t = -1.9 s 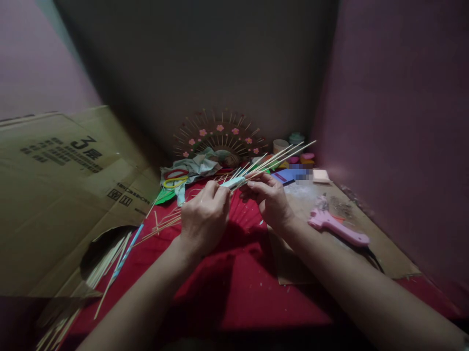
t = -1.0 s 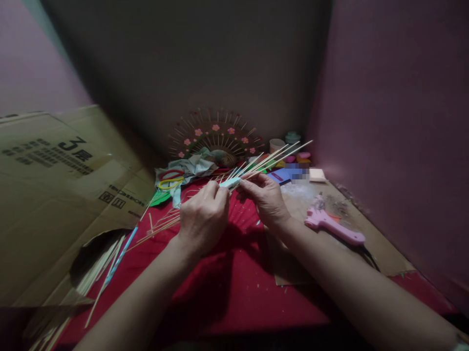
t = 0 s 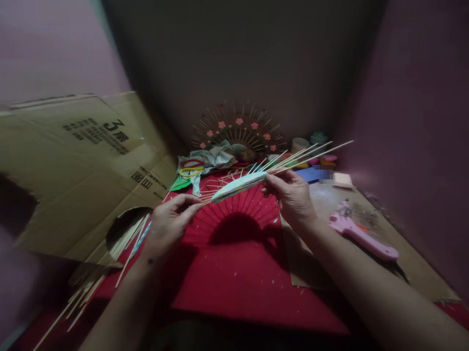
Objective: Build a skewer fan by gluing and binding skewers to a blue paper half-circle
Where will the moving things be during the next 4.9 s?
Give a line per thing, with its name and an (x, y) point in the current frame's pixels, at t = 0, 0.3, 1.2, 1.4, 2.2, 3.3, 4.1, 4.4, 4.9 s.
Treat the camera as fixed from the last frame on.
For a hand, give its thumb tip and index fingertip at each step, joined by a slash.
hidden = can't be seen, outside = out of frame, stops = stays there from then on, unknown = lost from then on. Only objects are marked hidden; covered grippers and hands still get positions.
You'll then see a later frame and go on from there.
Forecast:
blue half-circle skewer fan: (239, 184) (238, 185) (238, 186) (237, 185) (239, 185) (240, 185) (250, 180) (251, 178) (263, 174)
left hand: (203, 205)/(203, 205) (202, 207)/(201, 209) (201, 215)/(197, 202) (205, 209)/(198, 199) (221, 203)/(213, 194) (214, 197)/(210, 191) (238, 188)/(237, 187) (254, 182)/(253, 180) (260, 178)/(260, 180)

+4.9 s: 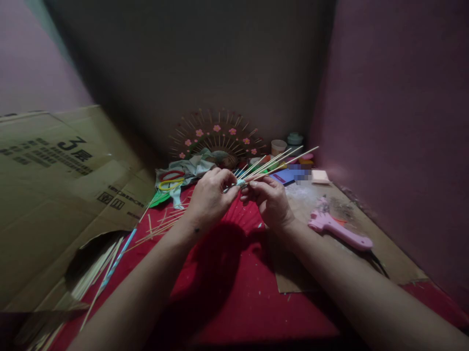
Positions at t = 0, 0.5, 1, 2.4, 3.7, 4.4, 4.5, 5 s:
blue half-circle skewer fan: (238, 181) (240, 181) (238, 182) hidden (228, 190) (236, 186) (237, 186) (223, 194)
short bamboo skewer: hidden hidden hidden hidden (198, 221) (225, 207) (225, 209) (245, 209)
left hand: (236, 186)/(237, 188) (239, 186)/(237, 187) (239, 186)/(239, 185) (143, 226)/(151, 223) (216, 214)/(218, 213) (239, 199)/(241, 199) (239, 199)/(241, 199) (247, 212)/(253, 209)

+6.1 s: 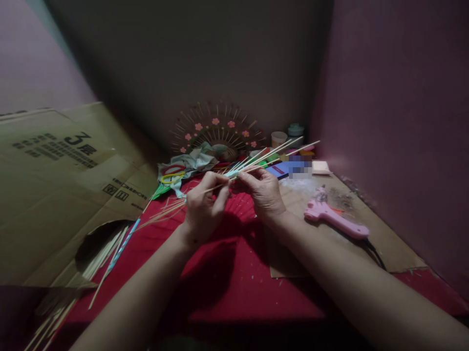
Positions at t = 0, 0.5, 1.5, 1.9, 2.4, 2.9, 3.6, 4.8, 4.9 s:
blue half-circle skewer fan: (229, 175) (228, 176) (223, 179) (222, 180) (219, 182) (218, 183) (226, 180) (221, 182) (216, 186)
short bamboo skewer: (213, 188) (209, 191) (190, 191) (205, 199) (189, 195) (182, 201) (214, 196) (184, 188) (173, 182)
left hand: (230, 185)/(231, 186) (228, 188)/(228, 185) (211, 187)/(211, 188) (220, 196)/(220, 195) (209, 190)/(208, 193) (202, 194)/(201, 195) (228, 193)/(230, 194) (209, 183)/(211, 186) (188, 178)/(192, 185)

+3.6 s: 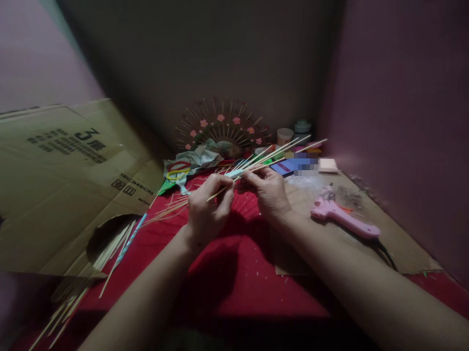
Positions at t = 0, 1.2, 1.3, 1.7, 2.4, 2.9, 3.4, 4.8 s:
blue half-circle skewer fan: (232, 175) (227, 177) (222, 182) (223, 181) (220, 186) (221, 186) (229, 188) (232, 187)
short bamboo skewer: (221, 191) (191, 183) (180, 177) (180, 192) (179, 214) (180, 223) (190, 229) (106, 257)
left hand: (234, 189)/(236, 189) (216, 178)/(217, 181) (195, 173)/(199, 180) (208, 200)/(206, 186) (189, 210)/(182, 195) (191, 215)/(188, 217) (196, 220)/(193, 217) (114, 248)/(146, 228)
right hand: (244, 172)/(248, 173) (245, 171)/(249, 173) (247, 170)/(250, 172) (248, 170)/(251, 172) (221, 183)/(220, 182) (222, 190)/(224, 184) (230, 193)/(235, 186) (234, 191)/(238, 180)

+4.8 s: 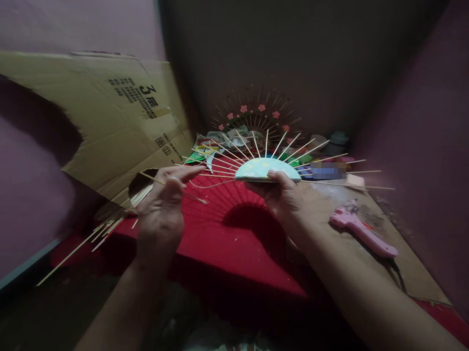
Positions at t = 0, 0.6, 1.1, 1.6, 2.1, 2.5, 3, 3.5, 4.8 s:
short bamboo skewer: (172, 186) (216, 196) (219, 201) (206, 183) (211, 195) (233, 206) (198, 185) (246, 205) (249, 189)
left hand: (180, 181)/(201, 176) (227, 194)/(229, 189) (228, 202)/(235, 194) (218, 179)/(218, 180) (221, 190)/(223, 188) (236, 206)/(245, 196) (199, 177)/(202, 182) (252, 208)/(264, 195) (255, 190)/(259, 185)
right hand: (269, 173)/(272, 166) (268, 174)/(270, 165) (268, 176)/(270, 169) (269, 178)/(274, 172) (270, 177)/(273, 170) (271, 178)/(275, 171) (271, 176)/(272, 166) (278, 172)/(280, 167) (276, 178)/(280, 174)

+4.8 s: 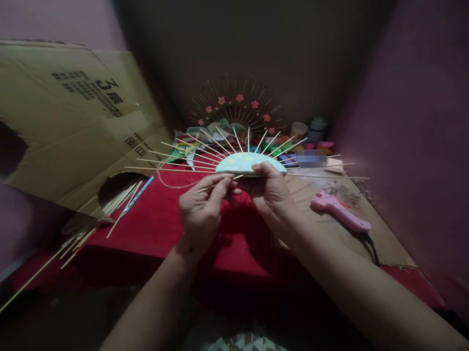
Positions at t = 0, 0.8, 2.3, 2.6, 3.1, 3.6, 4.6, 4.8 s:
short bamboo skewer: (222, 183) (235, 201) (201, 200) (200, 199) (194, 192) (196, 198) (214, 214) (211, 214)
left hand: (229, 184)/(233, 178) (250, 193)/(258, 183) (210, 198)/(215, 189) (210, 194)/(213, 186) (204, 189)/(208, 184) (206, 197)/(210, 188) (219, 214)/(225, 198) (217, 212)/(223, 196)
right hand: (252, 169)/(256, 165) (251, 170)/(255, 167) (255, 169)/(258, 164) (255, 170)/(259, 162) (258, 165)/(262, 160) (235, 162)/(248, 155) (234, 170)/(245, 165) (234, 173)/(245, 168)

